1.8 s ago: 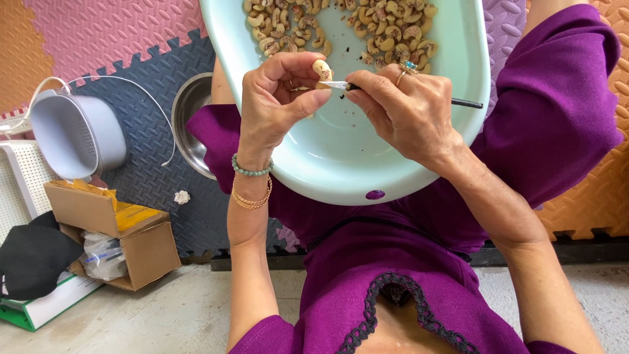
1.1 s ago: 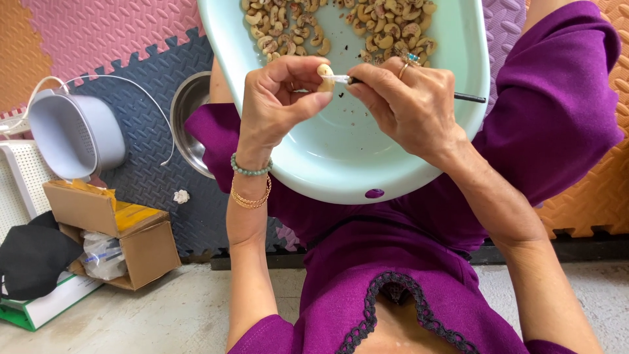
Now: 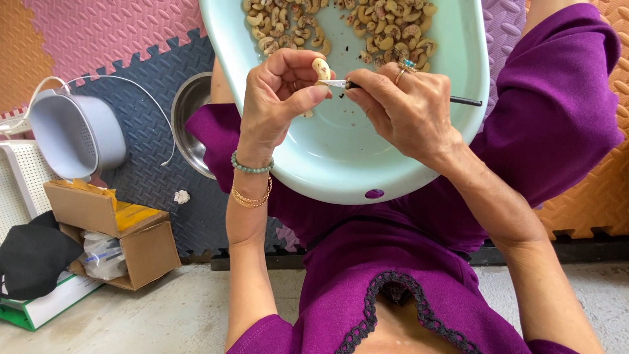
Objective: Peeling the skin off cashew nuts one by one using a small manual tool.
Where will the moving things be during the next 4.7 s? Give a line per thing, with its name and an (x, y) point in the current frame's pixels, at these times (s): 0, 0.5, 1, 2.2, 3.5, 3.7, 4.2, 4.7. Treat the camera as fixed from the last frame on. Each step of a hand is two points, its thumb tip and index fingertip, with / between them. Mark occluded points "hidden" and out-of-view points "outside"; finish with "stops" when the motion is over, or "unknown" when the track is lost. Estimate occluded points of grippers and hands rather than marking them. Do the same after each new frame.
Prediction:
cashew nut: (322, 72) (325, 74) (332, 82) (330, 74) (322, 68) (322, 66) (314, 70) (319, 70)
left hand: (323, 97)/(317, 60) (324, 99)/(320, 62) (330, 105)/(328, 67) (326, 98)/(322, 63) (318, 86)/(319, 47) (319, 91)/(319, 45) (307, 80)/(305, 52) (321, 95)/(304, 70)

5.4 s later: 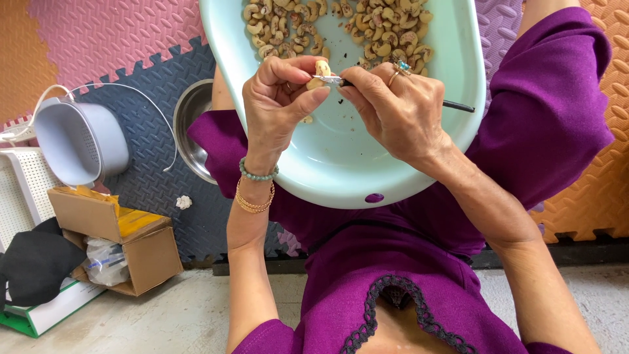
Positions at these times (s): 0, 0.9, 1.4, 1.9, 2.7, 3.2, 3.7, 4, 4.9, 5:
small black-handled peeling knife: (393, 92) (396, 93) (401, 87) (396, 93) (390, 86) (354, 116) (339, 125) (348, 124) (400, 83) (408, 79)
cashew nut: (320, 75) (322, 77) (324, 82) (317, 77) (225, 115) (234, 134) (272, 122) (285, 129) hidden hidden
left hand: (322, 99)/(303, 82) (324, 99)/(307, 84) (326, 105)/(309, 89) (319, 100)/(299, 84) (236, 135)/(209, 116) (241, 147)/(225, 129) (278, 134)/(262, 119) (293, 142)/(277, 126) (195, 114)/(176, 104) (181, 87)/(168, 74)
right hand: (345, 79)/(348, 70) (347, 80)/(349, 74) (351, 73)/(357, 66) (347, 82)/(350, 73) (348, 74)/(351, 65) (322, 106)/(317, 100) (303, 124)/(297, 115) (311, 118)/(304, 111) (370, 68)/(373, 58) (374, 67)/(377, 57)

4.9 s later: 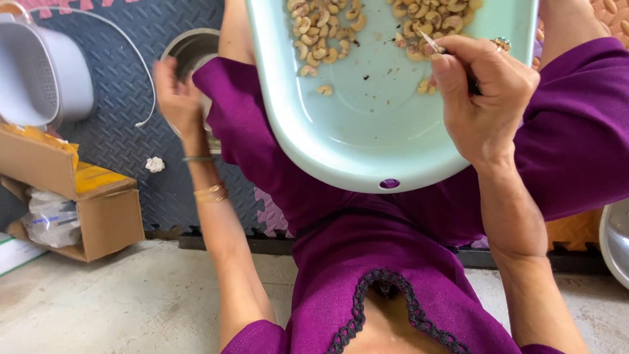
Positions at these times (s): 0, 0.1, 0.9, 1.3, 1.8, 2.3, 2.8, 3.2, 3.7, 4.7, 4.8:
small black-handled peeling knife: (460, 75) (469, 73) (462, 61) (444, 75) (445, 80) (452, 82) (458, 78) (448, 83) (449, 84) (455, 75) (455, 76)
cashew nut: hidden hidden (377, 9) (375, 32) (376, 39) (381, 39) (378, 44) (371, 53) (373, 54) (376, 49) (378, 45)
left hand: (197, 71)/(176, 56) (196, 35)/(186, 16) (373, 15)/outside (360, 42)/(374, 7) (360, 48)/(372, 17) (371, 62)/(376, 25) (363, 61)/(370, 30) (354, 64)/(366, 33) (356, 65)/(369, 36) (360, 62)/(369, 32) (363, 60)/(369, 29)
right hand: (434, 53)/(436, 44) (438, 53)/(439, 43) (432, 43)/(437, 34) (404, 57)/(409, 44) (397, 65)/(403, 53) (399, 67)/(406, 57) (401, 56)/(407, 46) (398, 73)/(402, 61) (397, 78)/(400, 67) (402, 59)/(409, 50) (401, 61)/(406, 54)

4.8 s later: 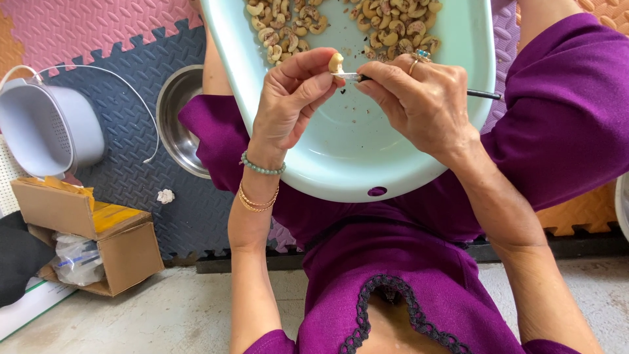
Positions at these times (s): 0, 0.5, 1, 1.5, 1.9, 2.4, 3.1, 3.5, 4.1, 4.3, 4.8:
left hand: (324, 80)/(325, 51) (329, 83)/(326, 51) (322, 83)/(324, 51) (328, 85)/(328, 54) (326, 85)/(328, 59) (321, 84)/(325, 56) (327, 92)/(319, 52) (332, 92)/(325, 54) (329, 93)/(328, 57) (334, 94)/(333, 61) (339, 94)/(335, 62)
right hand: (361, 76)/(364, 69) (361, 70)/(364, 63) (359, 75)/(360, 63) (359, 81)/(361, 70) (358, 75)/(361, 71) (359, 70)/(362, 57) (356, 80)/(358, 73) (356, 72)/(360, 62) (353, 79)/(358, 71) (357, 68)/(362, 55) (365, 78)/(368, 68)

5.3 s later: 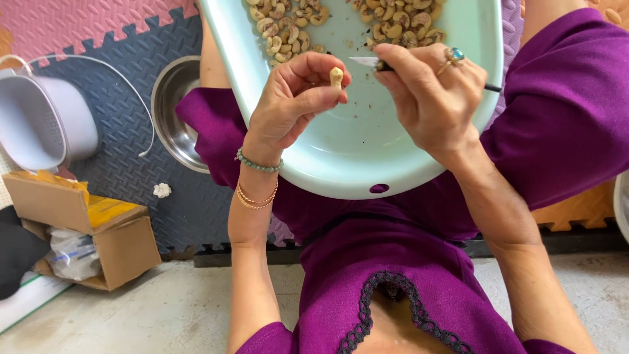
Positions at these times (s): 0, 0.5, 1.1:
small black-handled peeling knife: (425, 74) (417, 67) (430, 61)
cashew nut: (336, 78) (168, 103) hidden
left hand: (333, 97)/(336, 67) (170, 109)/(155, 100) (356, 15)/(351, 5)
right hand: (375, 64)/(381, 47) (378, 60)/(387, 44) (393, 53)/(405, 36)

